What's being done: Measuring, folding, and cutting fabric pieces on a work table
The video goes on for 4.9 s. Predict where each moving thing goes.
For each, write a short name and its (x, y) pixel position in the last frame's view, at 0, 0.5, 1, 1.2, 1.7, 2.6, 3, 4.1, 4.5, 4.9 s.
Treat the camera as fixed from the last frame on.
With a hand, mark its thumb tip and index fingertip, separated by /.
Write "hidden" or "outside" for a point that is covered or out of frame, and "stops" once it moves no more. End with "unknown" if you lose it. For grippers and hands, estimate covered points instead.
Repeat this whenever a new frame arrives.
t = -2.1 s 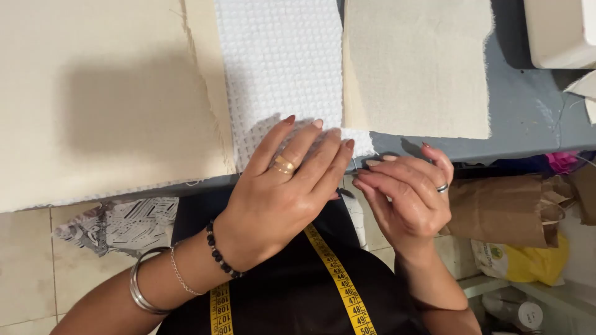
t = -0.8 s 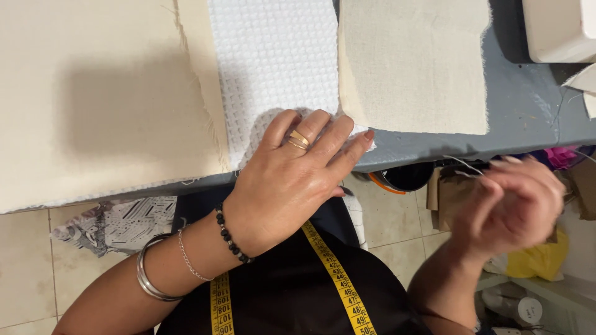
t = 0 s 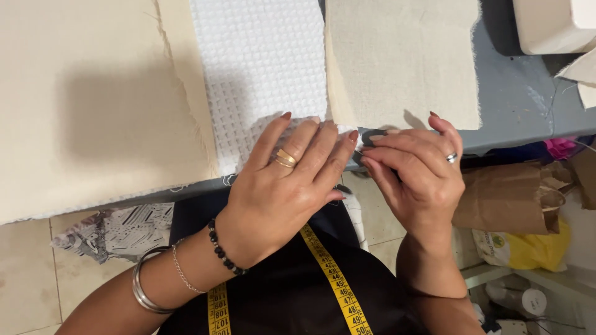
left hand: (339, 195)/(349, 136) (340, 145)/(354, 137) (340, 191)/(357, 134) (344, 193)/(358, 133) (352, 243)/(371, 236) (274, 183)/(275, 187) (275, 211)/(274, 211) (276, 211)/(248, 205) (247, 176)/(226, 172) (247, 194)/(223, 202)
right hand: (363, 154)/(368, 153) (402, 241)/(390, 221) (362, 157)/(369, 159) (358, 181)/(363, 178) (396, 204)/(405, 198) (310, 181)/(314, 147) (309, 174)/(315, 145) (318, 166)/(319, 147) stops

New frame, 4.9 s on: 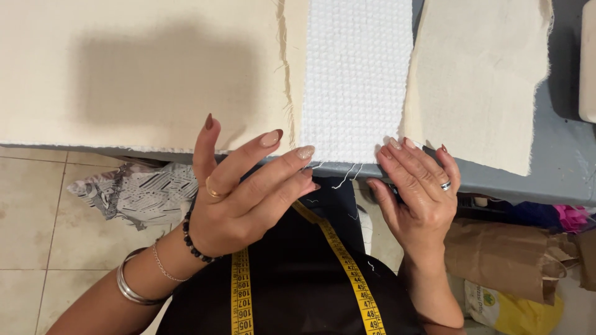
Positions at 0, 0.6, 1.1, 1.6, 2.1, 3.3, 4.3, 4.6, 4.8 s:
left hand: (320, 179)/(304, 179) (322, 186)/(310, 171) (339, 176)/(323, 166) (292, 218)/(285, 216) (194, 213)/(189, 220) (148, 186)/(105, 159) (173, 93)/(133, 12) outside outside
right hand: (372, 172)/(381, 155) (372, 169)/(380, 153) (367, 172)/(381, 151) (366, 176)/(377, 156) (369, 176)/(380, 156) (389, 175)/(390, 148) (451, 128)/(467, 99) outside outside

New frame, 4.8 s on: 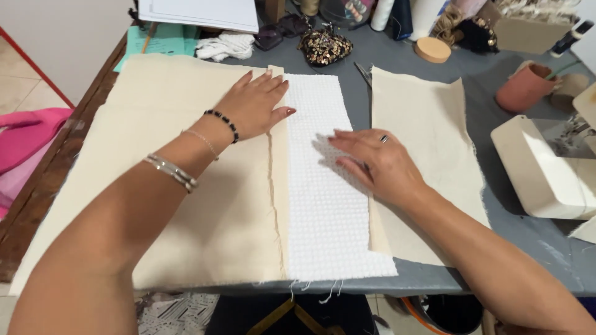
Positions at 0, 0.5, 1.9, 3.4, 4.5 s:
right hand: (335, 159)/(328, 143) (325, 174)/(319, 152) (322, 178)/(311, 157) stops

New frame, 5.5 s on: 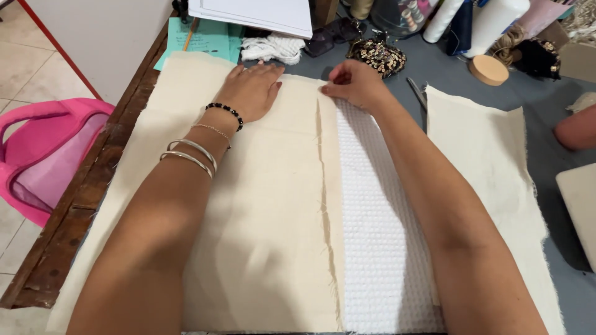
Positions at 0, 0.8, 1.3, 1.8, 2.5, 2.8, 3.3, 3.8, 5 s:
large cream fabric with folded edge: (233, 181) (230, 187) (227, 186) (223, 191) (227, 184) (233, 186) (234, 187) (235, 185) (259, 185)
left hand: (278, 83)/(283, 70) (270, 79)/(279, 67) (258, 77)/(265, 71) (184, 69)/(197, 72) (241, 70)/(267, 68) (271, 78)/(295, 80) (272, 85)/(282, 87) (278, 83)/(289, 84) (289, 81)/(291, 78)
right hand: (322, 93)/(332, 80) (324, 88)/(334, 80) (326, 91)/(326, 83) (332, 95)/(321, 94) (324, 84)/(312, 76) (325, 82)/(313, 77) (322, 84)/(312, 82) (322, 85)/(308, 81) (279, 30)/(274, 37)

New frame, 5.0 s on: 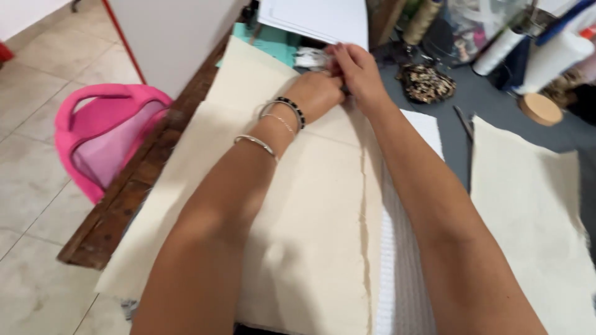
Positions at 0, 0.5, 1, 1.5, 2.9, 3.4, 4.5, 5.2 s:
large cream fabric with folded edge: (287, 191) (254, 185) (252, 187) (253, 184) (246, 189) (242, 189) (246, 185) (257, 180)
left hand: (334, 95)/(336, 93) (250, 74)/(253, 77) (229, 69)/(234, 79) (226, 65)/(234, 72) (244, 77)/(267, 66) (207, 67)/(214, 69) (206, 67)/(215, 69) (199, 45)/(213, 23)
right hand: (336, 46)/(329, 52) (309, 86)/(308, 76) (305, 91)/(302, 84) (313, 86)/(299, 81) (313, 87)/(297, 82) (312, 87)/(297, 82) (399, 110)/(374, 105) (369, 92)/(370, 93)

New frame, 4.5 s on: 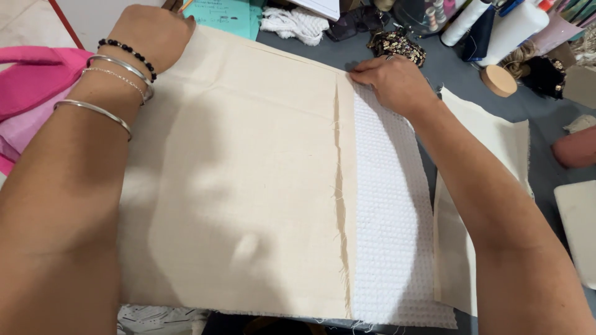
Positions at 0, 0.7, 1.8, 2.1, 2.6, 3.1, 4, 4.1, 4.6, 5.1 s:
large cream fabric with folded edge: (219, 163) (230, 157) (275, 163) (288, 164) (242, 190) (228, 182) (256, 213) (258, 214) (246, 208) (259, 205)
small cream fabric piece: (498, 149) (498, 149) (498, 149) (498, 149) (498, 149) (498, 149) (497, 204) (504, 206) (513, 174) hidden
left hand: (161, 30)/(171, 33) (149, 1)/outside (179, 291)/(210, 274) outside/(300, 331) unknown
right hand: (374, 78)/(349, 73) (344, 59)/(345, 60) unknown

